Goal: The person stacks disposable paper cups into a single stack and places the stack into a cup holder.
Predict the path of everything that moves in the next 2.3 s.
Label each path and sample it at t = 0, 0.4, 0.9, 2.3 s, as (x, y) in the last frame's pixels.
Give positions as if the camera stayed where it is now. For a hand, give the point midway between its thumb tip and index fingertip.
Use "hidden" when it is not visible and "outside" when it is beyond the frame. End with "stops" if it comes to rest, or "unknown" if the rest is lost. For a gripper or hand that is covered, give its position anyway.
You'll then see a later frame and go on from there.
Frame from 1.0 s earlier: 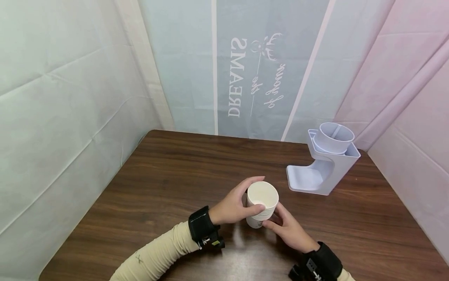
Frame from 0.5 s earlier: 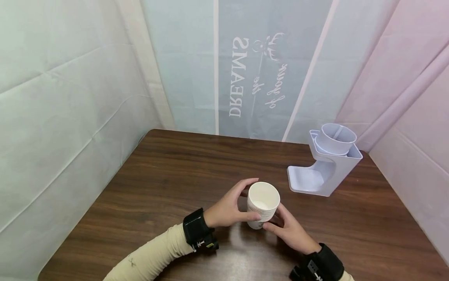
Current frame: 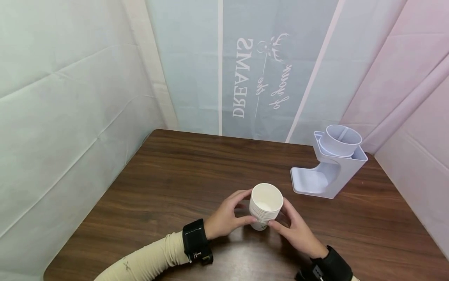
stack of white paper cups: (265, 208) (263, 208) (265, 205) (328, 143)
left hand: (261, 207) (261, 209) (263, 206) (322, 140)
right hand: (274, 208) (273, 207) (275, 205) (337, 145)

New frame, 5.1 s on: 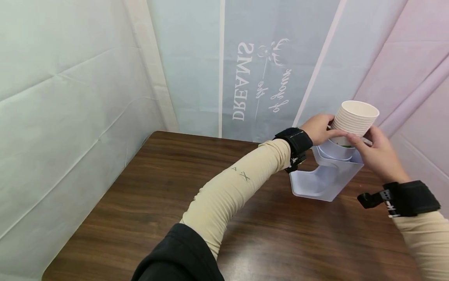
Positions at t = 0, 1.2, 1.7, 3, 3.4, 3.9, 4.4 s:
stack of white paper cups: (351, 126) (348, 134) (345, 136) (336, 147) (335, 147) (336, 148) hidden
left hand: (351, 129) (348, 119) (349, 115) (340, 130) stops
right hand: (358, 128) (365, 129) (373, 121) (359, 134) stops

